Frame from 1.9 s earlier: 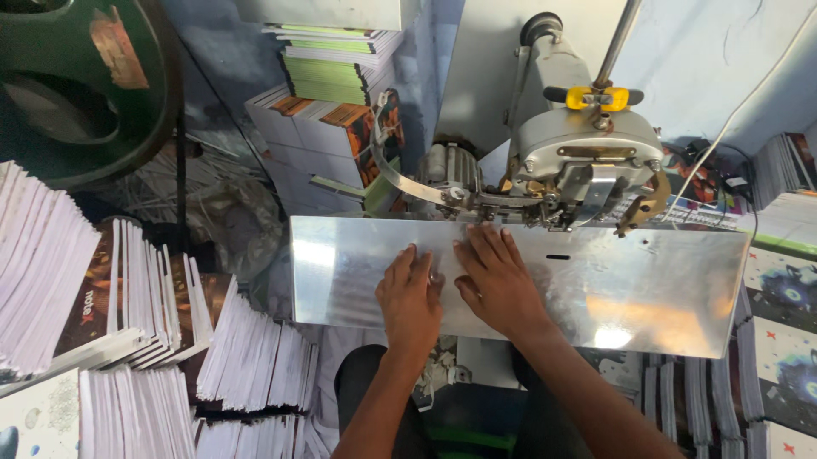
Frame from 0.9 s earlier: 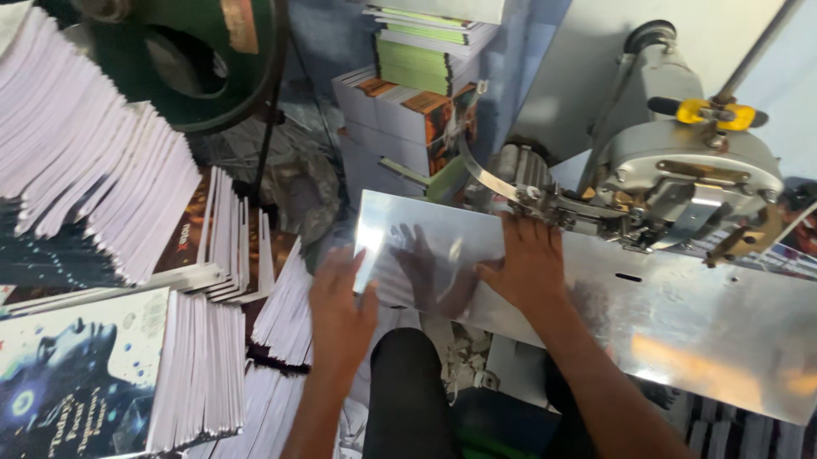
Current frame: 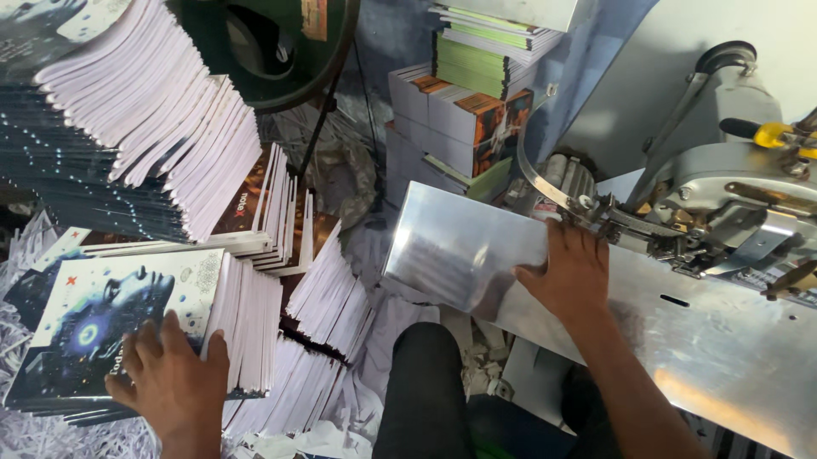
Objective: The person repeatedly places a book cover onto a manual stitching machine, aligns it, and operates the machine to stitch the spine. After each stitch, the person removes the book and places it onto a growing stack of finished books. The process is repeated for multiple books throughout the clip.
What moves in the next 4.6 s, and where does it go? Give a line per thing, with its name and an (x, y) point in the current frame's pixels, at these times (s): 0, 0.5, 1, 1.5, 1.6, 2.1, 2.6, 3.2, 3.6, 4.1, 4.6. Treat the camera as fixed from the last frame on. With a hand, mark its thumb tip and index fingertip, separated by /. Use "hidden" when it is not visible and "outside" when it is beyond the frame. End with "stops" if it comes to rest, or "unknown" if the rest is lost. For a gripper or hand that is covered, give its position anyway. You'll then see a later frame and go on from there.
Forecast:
notebook with blue face cover: (121, 325) (122, 328) (134, 334) (161, 349) (165, 352) (176, 349) (170, 333) (177, 335) (196, 340) (216, 337) (267, 303)
left hand: (219, 338)/(170, 318) (233, 366)/(172, 329) (227, 383)/(208, 350) (274, 379)/(257, 353) (278, 379)/(262, 351) (281, 396)/(270, 353) (280, 383)/(252, 347) (279, 379)/(253, 350) (291, 384)/(269, 355) (294, 387)/(275, 355) (277, 365)/(250, 338)
right hand: (516, 274)/(551, 220) (515, 274)/(552, 218) (456, 277)/(480, 230) (334, 310)/(341, 289) (321, 310)/(328, 289) (282, 321)/(283, 340) (271, 324)/(269, 332) (260, 334)/(270, 328) (282, 332)/(291, 325) (293, 329)/(287, 313) (350, 300)/(341, 282)

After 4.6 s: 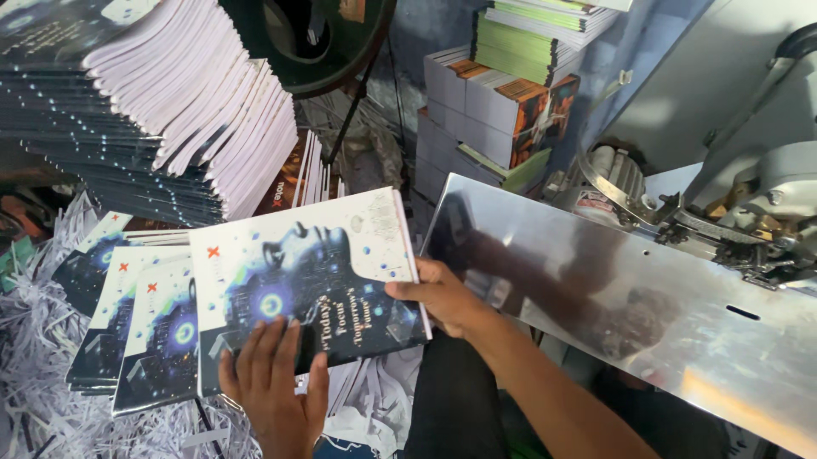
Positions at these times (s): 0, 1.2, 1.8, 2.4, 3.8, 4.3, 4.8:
notebook with blue face cover: (310, 291) (501, 268) (507, 271) (488, 250) (463, 204) (460, 209) (483, 234)
left hand: (320, 354)/(294, 326) (510, 224)/(515, 190) (439, 207)/(426, 194) (413, 273)/(416, 248) (334, 184)/(360, 202) (372, 177)/(377, 171) (429, 163)/(430, 162)
right hand: (390, 289)/(380, 271) (577, 296)/(564, 273) (586, 302)/(575, 281) (572, 278)/(561, 252) (556, 266)/(547, 242) (544, 243)/(537, 228) (569, 235)/(563, 230)

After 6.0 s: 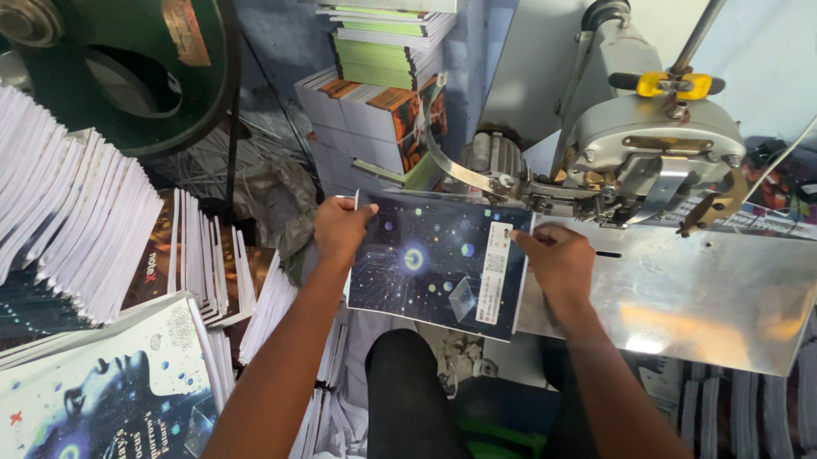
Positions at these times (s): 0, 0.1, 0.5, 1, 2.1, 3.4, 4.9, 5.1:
notebook with blue face cover: (437, 264) (444, 265) (477, 271) (521, 278) (543, 282) (607, 293) (674, 304) (676, 304)
left hand: (374, 207)/(359, 209) (380, 209)/(366, 211) (412, 215)/(392, 217) (451, 222)/(429, 222) (473, 225)/(449, 226) (529, 250)/(540, 235) (586, 267)/(597, 242) (587, 268)/(599, 243)
right hand: (516, 235)/(529, 240) (524, 236)/(537, 240) (561, 239)/(574, 248) (612, 245)/(627, 252) (632, 257)/(644, 222) (645, 262)/(663, 224) (631, 267)/(651, 228) (633, 267)/(654, 227)

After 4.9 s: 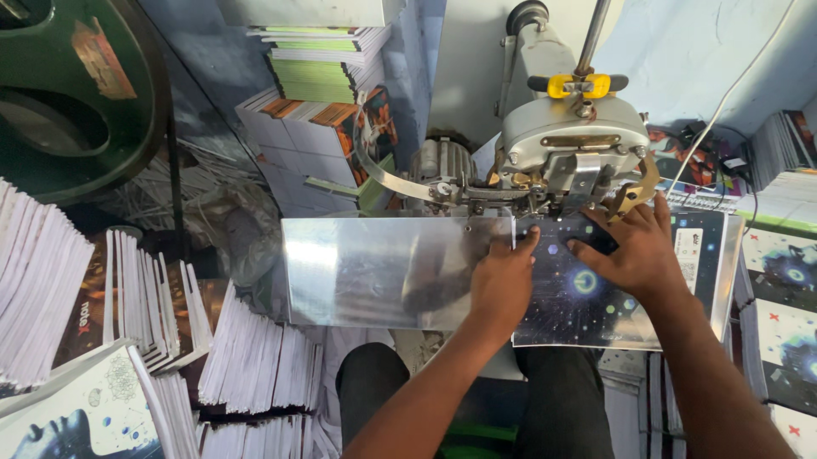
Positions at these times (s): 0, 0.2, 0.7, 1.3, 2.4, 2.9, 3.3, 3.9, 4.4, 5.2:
notebook with blue face cover: (613, 283) (615, 283) (616, 285) (617, 286) (763, 274) outside outside outside outside outside
left hand: (531, 257)/(540, 232) (533, 258)/(541, 233) (533, 259)/(543, 233) (537, 268)/(544, 233) (753, 308)/(711, 265) outside outside outside (803, 220)/(800, 194) (739, 285)/(733, 264)
right hand: (572, 252)/(587, 213) (574, 252)/(590, 212) (574, 253)/(592, 213) (634, 260)/(633, 210) outside outside outside outside outside outside

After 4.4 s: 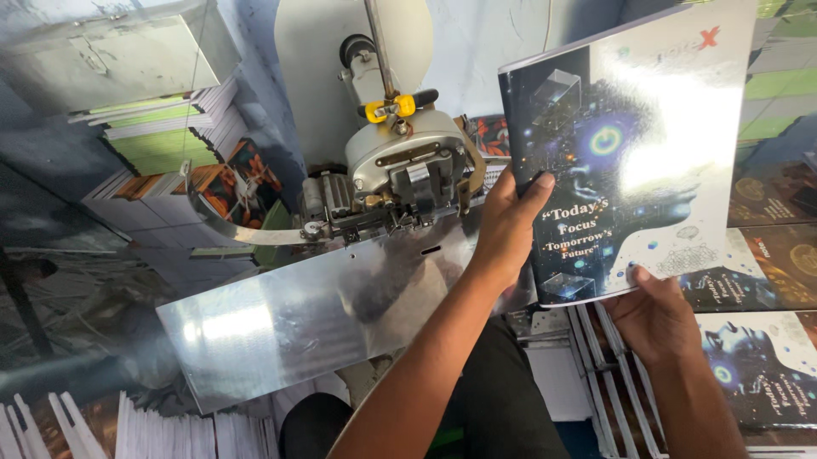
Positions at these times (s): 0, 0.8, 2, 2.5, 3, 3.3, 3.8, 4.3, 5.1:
notebook with blue face cover: (625, 159) (685, 163) (617, 203) (635, 206) stops
left hand: (548, 178)/(550, 157) (548, 237)/(546, 220) (488, 255)/(484, 238) (486, 254)/(484, 237) (489, 255)/(483, 238) (485, 258)/(478, 240) (424, 272)/(412, 244) (355, 292)/(341, 265) (287, 332)/(265, 306)
right hand: (637, 269)/(632, 245) (699, 268)/(709, 251) (630, 251)/(634, 240) (626, 234)/(654, 240) (585, 184)/(631, 157) (492, 226)/(501, 191) (449, 250)/(456, 212) (399, 279)/(391, 257) (352, 293)/(335, 252)

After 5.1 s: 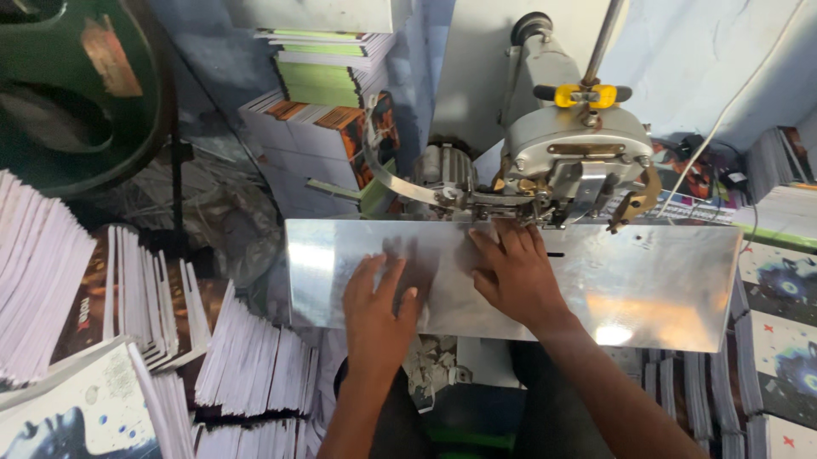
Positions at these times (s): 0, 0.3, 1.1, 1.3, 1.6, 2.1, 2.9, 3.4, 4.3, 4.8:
notebook with blue face cover: (74, 412) (74, 412) outside outside outside outside outside (124, 453) (306, 342) (344, 319)
left hand: (412, 293)/(399, 261) (350, 298)/(329, 265) (155, 435)/(99, 422) (165, 453)/(108, 444) outside/(100, 449) outside/(124, 442) (223, 439)/(200, 393) (247, 436)/(229, 394) (275, 292)/(256, 262) (312, 275)/(304, 247)
right hand: (476, 276)/(475, 231) (471, 276)/(472, 231) (468, 276)/(471, 231) (466, 274)/(469, 231) (462, 274)/(465, 229) (458, 274)/(460, 228) (248, 334)/(246, 349) (245, 366)/(243, 359) (393, 308)/(382, 292) (430, 298)/(418, 281)

